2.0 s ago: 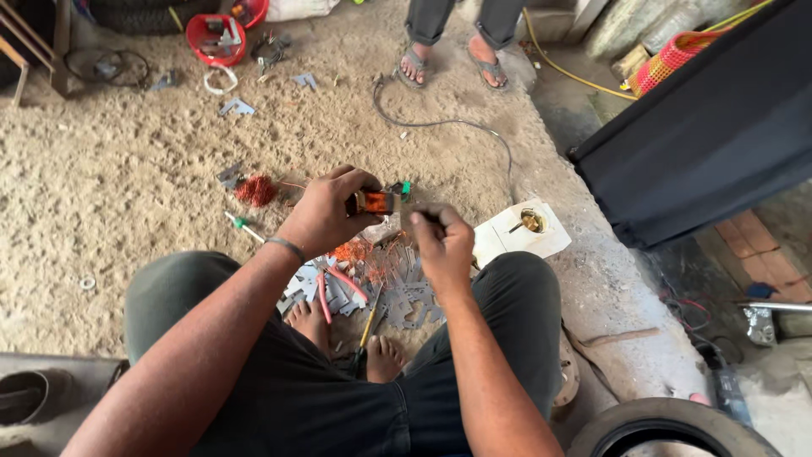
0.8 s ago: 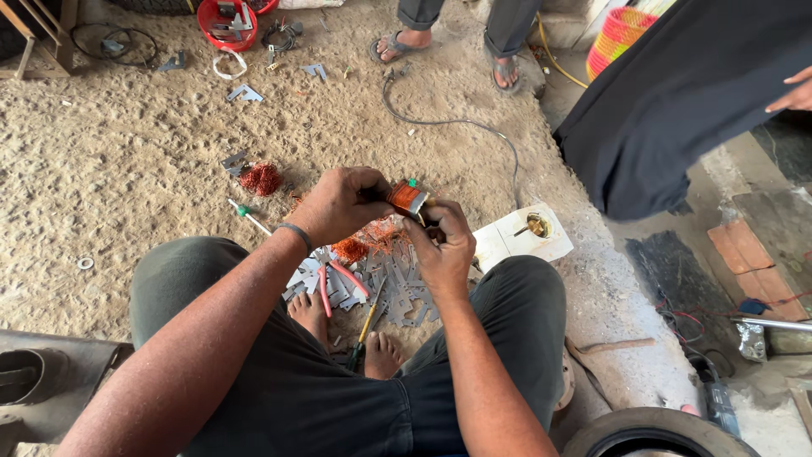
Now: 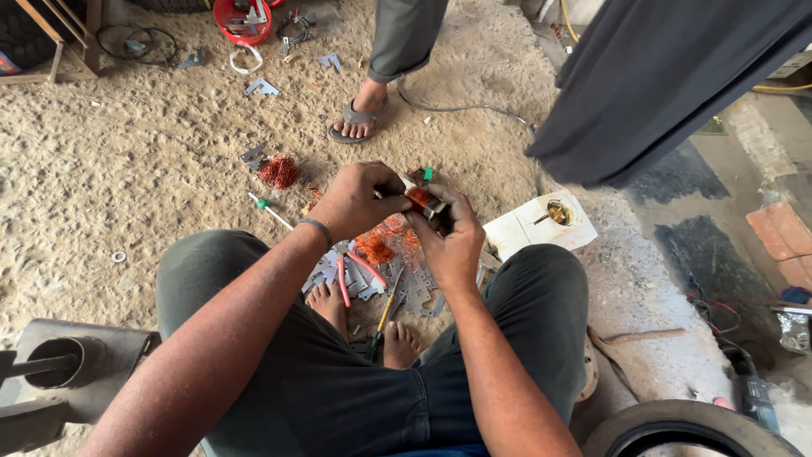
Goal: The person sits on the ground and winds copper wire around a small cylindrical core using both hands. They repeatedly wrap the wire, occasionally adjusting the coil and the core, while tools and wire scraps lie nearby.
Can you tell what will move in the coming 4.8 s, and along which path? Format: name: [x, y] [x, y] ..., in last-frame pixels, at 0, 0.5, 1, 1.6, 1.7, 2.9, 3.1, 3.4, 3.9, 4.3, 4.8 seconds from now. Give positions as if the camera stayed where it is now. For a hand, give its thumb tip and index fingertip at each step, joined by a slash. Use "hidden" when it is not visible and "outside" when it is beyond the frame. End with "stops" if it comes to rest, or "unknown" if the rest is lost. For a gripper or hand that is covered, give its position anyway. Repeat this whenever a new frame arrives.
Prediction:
small bobbin wound with copper wire: [422, 201] [422, 204] [415, 200] [425, 210] [426, 209] [441, 204] [438, 202] [434, 204] stops
left hand: [400, 205]/[395, 196] [403, 196]/[396, 197] [387, 178]/[378, 181] [403, 193]/[403, 185] [400, 189]/[400, 180] [386, 191]/[393, 172] [410, 215]/[414, 192] [410, 205]/[405, 197] [385, 186]/[376, 181] [409, 209]/[409, 195] [386, 192]/[395, 180]
right hand: [410, 216]/[430, 191] [410, 211]/[433, 199] [407, 212]/[429, 202] [405, 221]/[429, 197] [407, 219]/[431, 196] [424, 214]/[437, 187] [429, 211]/[435, 190] [426, 215]/[432, 193] [434, 206]/[437, 192] stops

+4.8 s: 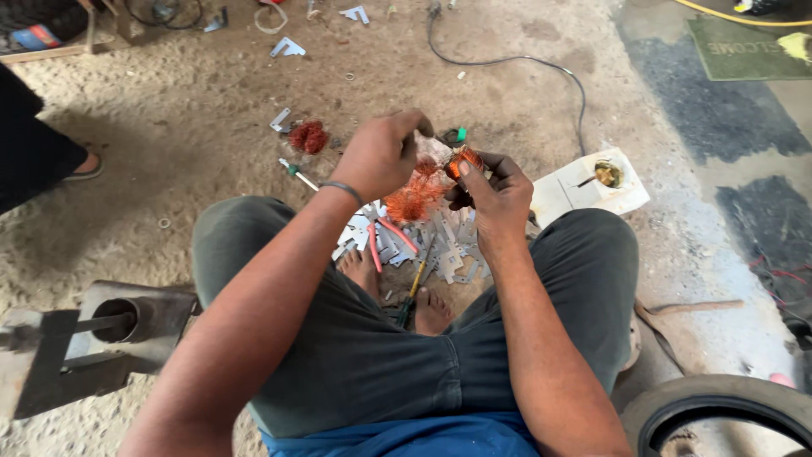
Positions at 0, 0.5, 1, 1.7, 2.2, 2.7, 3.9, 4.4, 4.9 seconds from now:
small bobbin wound with copper wire: [464, 163] [465, 164] [464, 166] [453, 175] [448, 176] [463, 169] [460, 168] [448, 162] [465, 179]
left hand: [416, 150]/[425, 137] [439, 173]/[437, 165] [439, 169]/[426, 165] [423, 168]/[435, 154] [425, 162]/[424, 152] [432, 174]/[433, 161] [434, 180]/[434, 165] [426, 173]/[422, 165] [438, 177]/[438, 171]
right hand: [465, 166]/[468, 156] [459, 173]/[464, 158] [452, 176]/[469, 155] [441, 192]/[453, 163] [440, 189]/[455, 160] [452, 187]/[468, 161] [470, 167]/[469, 156] [503, 162]/[526, 139] [455, 195]/[458, 167]

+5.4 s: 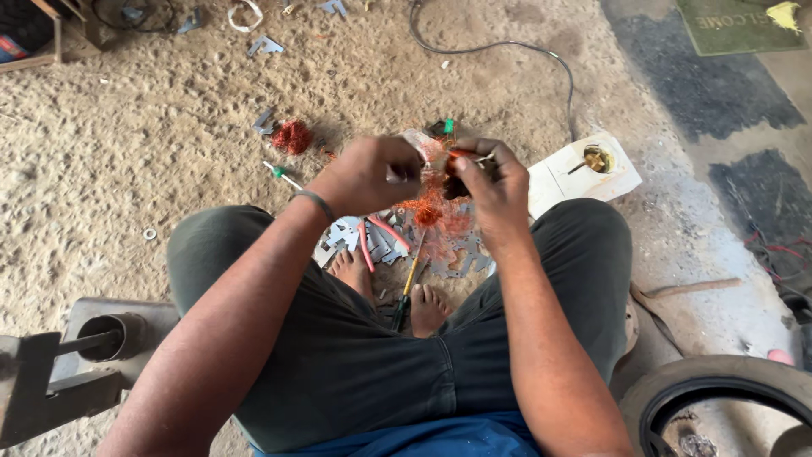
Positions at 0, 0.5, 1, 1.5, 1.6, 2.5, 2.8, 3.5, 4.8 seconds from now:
small bobbin wound with copper wire: [464, 160] [443, 165] [461, 155] [448, 157] [445, 159] [455, 170] [452, 174] [456, 161] [444, 153]
left hand: [417, 182]/[411, 174] [407, 158]/[407, 152] [411, 176]/[411, 170] [426, 156]/[418, 147] [426, 153]/[421, 146] [424, 185]/[424, 178] [424, 187]/[416, 178] [429, 181]/[419, 155] [444, 157]/[424, 156]
right hand: [457, 158]/[458, 146] [438, 170]/[440, 152] [456, 156]/[459, 143] [443, 165]/[450, 145] [436, 170]/[448, 142] [443, 196]/[447, 130] [440, 198]/[439, 151] [479, 147]/[462, 138] [463, 153]/[449, 124]

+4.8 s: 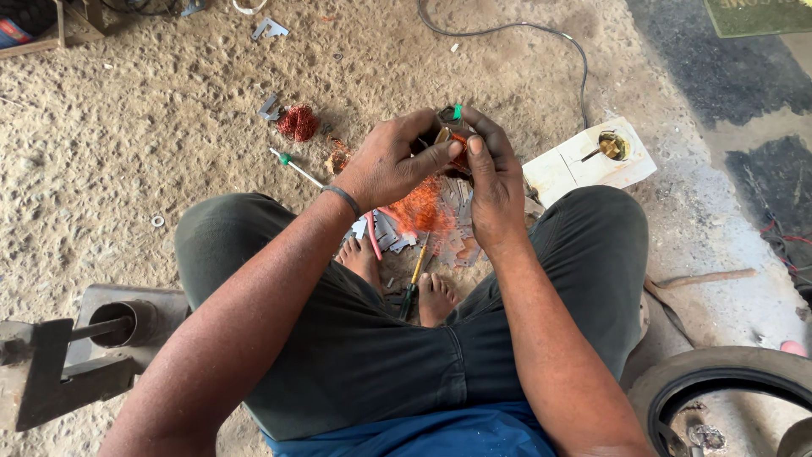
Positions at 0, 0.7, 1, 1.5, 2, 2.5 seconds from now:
small bobbin wound with copper wire: [458, 143] [426, 120] [427, 126] [418, 119] [433, 133] [422, 140]
left hand: [458, 148]/[437, 146] [411, 101]/[400, 118] [414, 107]/[404, 128] [403, 98]/[398, 115] [420, 119]/[413, 133] [417, 134]/[401, 135]
right hand: [478, 143]/[464, 113] [491, 161]/[494, 123] [457, 156]/[454, 149] [481, 153]/[478, 152] [443, 161]/[468, 131] [465, 155]/[465, 153]

